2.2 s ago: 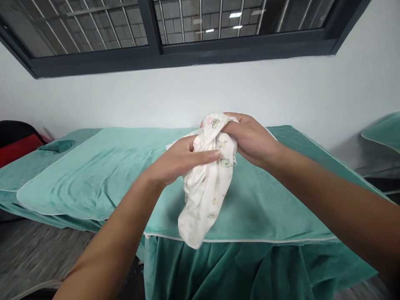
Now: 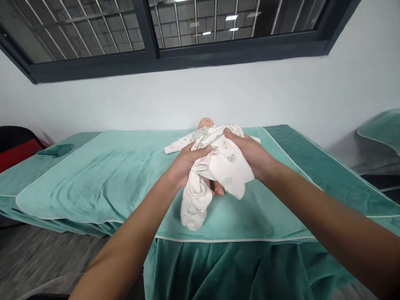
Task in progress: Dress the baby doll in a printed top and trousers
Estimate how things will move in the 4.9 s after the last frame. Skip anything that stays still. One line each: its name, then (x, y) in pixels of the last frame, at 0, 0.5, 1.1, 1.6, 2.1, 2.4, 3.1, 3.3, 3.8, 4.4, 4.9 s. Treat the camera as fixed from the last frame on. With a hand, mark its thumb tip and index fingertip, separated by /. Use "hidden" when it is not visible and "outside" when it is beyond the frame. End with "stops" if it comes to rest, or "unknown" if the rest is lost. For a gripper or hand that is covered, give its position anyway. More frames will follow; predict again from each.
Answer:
white printed baby trousers: (211, 167) (211, 198) (216, 195) (212, 176) (209, 170) (204, 169) (203, 172) stops
left hand: (214, 148)/(217, 143) (218, 177)/(218, 178) (227, 176)/(225, 177) (220, 155)/(218, 156) (213, 148)/(213, 148) (207, 149)/(202, 150) (210, 149)/(210, 151) (207, 142)/(207, 147) (207, 148)/(209, 152) (208, 149)/(208, 153) (207, 147)/(206, 154)
right hand: (223, 130)/(214, 135) (222, 185)/(219, 182) (231, 175)/(227, 173) (229, 159)/(230, 165) (226, 153)/(227, 157) (220, 156)/(220, 151) (210, 160)/(209, 156) (210, 162)/(206, 159) (209, 152)/(209, 153) (206, 159)/(208, 160) (202, 164)/(201, 159)

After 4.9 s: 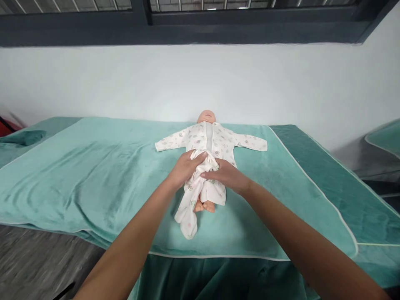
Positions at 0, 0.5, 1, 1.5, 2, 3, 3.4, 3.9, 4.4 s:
white printed baby trousers: (200, 187) (205, 188) (206, 190) (205, 190) (206, 194) (206, 219) (206, 218) (205, 207) (195, 198)
left hand: (209, 152)/(206, 160) (210, 161)/(212, 158) (210, 172)/(209, 174) (197, 164)/(198, 165) (203, 169)/(202, 170) (189, 206)/(192, 211) (192, 202)/(192, 210) (182, 183)/(186, 193) (181, 151)/(179, 168)
right hand: (200, 174)/(200, 165) (206, 168)/(203, 166) (207, 169)/(206, 165) (201, 171)/(205, 174) (203, 172)/(201, 174) (200, 193)/(203, 190) (201, 190)/(207, 190) (196, 188)/(205, 189) (197, 186)/(205, 185)

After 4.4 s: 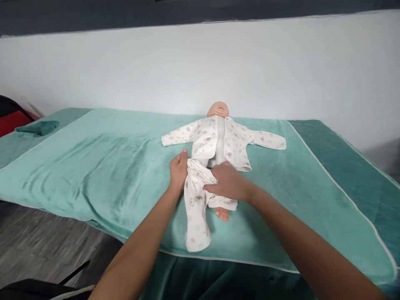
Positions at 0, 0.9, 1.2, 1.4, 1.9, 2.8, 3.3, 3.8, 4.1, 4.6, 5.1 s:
white printed baby trousers: (201, 198) (200, 193) (202, 185) (201, 182) (202, 185) (210, 188) stops
white printed baby top: (221, 140) (221, 140) (221, 140) (221, 140) (221, 140) (224, 134) (244, 145) (243, 141) (254, 139) (252, 139) (254, 143)
left hand: (187, 148)/(185, 165) (190, 182)/(186, 193) (188, 165)/(185, 173) (188, 159)/(185, 165) (186, 149)/(186, 151) (207, 148)/(209, 145) (164, 144)/(164, 150) (172, 143)/(169, 139) (186, 126)/(184, 129) (178, 126)/(176, 126) (193, 140)/(194, 139)
right hand: (203, 186)/(212, 186) (206, 171)/(208, 174) (209, 168)/(209, 169) (209, 167)/(210, 167) (210, 171)/(210, 171) (226, 149)/(227, 154) (282, 156)/(285, 158) (253, 146)/(248, 143) (230, 122)/(227, 118) (230, 125)/(226, 120) (238, 139)/(235, 133)

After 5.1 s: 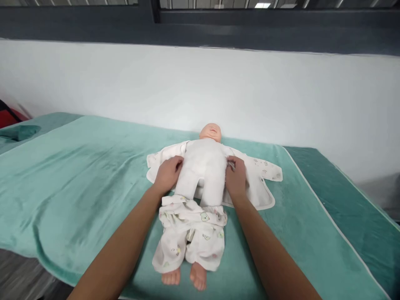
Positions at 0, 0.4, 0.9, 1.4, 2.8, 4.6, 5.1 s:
white printed baby trousers: (191, 232) (191, 232) (191, 232) (191, 232) (192, 228) (199, 221) (202, 218)
white printed baby top: (246, 175) (245, 185) stops
left hand: (180, 163)/(183, 161) (178, 184)/(170, 193) (177, 186)/(168, 195) (175, 184)/(171, 192) (172, 208)/(172, 208) (177, 206)/(186, 187) (185, 204)/(190, 188)
right hand: (230, 166)/(227, 158) (223, 195)/(218, 185) (229, 200)/(231, 210) (228, 208)/(223, 208) (221, 204)/(224, 208) (219, 205)/(222, 204) (220, 205)/(213, 201)

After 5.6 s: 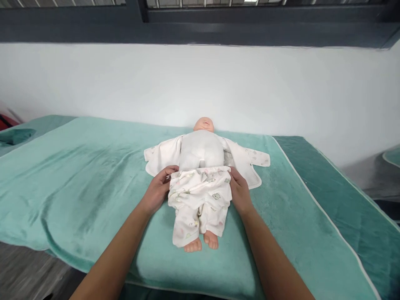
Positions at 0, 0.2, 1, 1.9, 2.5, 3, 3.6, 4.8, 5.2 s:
left hand: (180, 181)/(176, 176) (180, 176)/(176, 174) (182, 176)/(181, 175) (185, 155)/(183, 158) (186, 156)/(189, 156) (185, 155)/(188, 155) (187, 155)/(189, 153) (186, 156)/(185, 152) (187, 151)/(183, 154)
right hand: (225, 170)/(220, 174) (223, 167)/(221, 170) (222, 173)/(225, 171) (219, 156)/(223, 162) (217, 160)/(224, 161) (217, 155)/(219, 152) (217, 156)/(219, 154) (219, 155)/(220, 154) (214, 150)/(217, 153)

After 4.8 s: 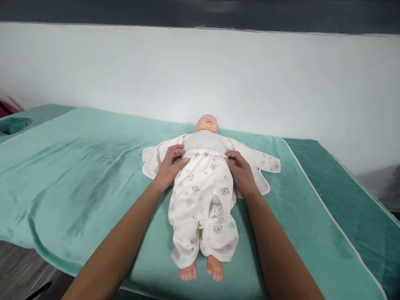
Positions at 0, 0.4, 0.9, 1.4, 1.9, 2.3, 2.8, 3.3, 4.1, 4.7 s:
white printed baby trousers: (202, 207) (203, 207) (202, 199) (202, 200) (203, 197) (206, 196) (204, 195) (206, 194) (203, 192) (201, 193)
left hand: (187, 158)/(186, 154) (188, 153)/(184, 156) (188, 143)/(185, 142) (193, 147)/(191, 147) (192, 135)/(189, 137) (189, 135)/(187, 137) (189, 141)/(194, 137) (182, 152)/(185, 148) (188, 156)/(186, 151) (189, 158)/(191, 152)
right hand: (225, 159)/(225, 158) (219, 153)/(222, 156) (216, 141)/(220, 147) (213, 146)/(216, 146) (214, 139)/(217, 142) (215, 136)/(219, 138) (216, 142)/(210, 136) (224, 159)/(223, 161) (217, 157)/(216, 154) (209, 162)/(211, 155)

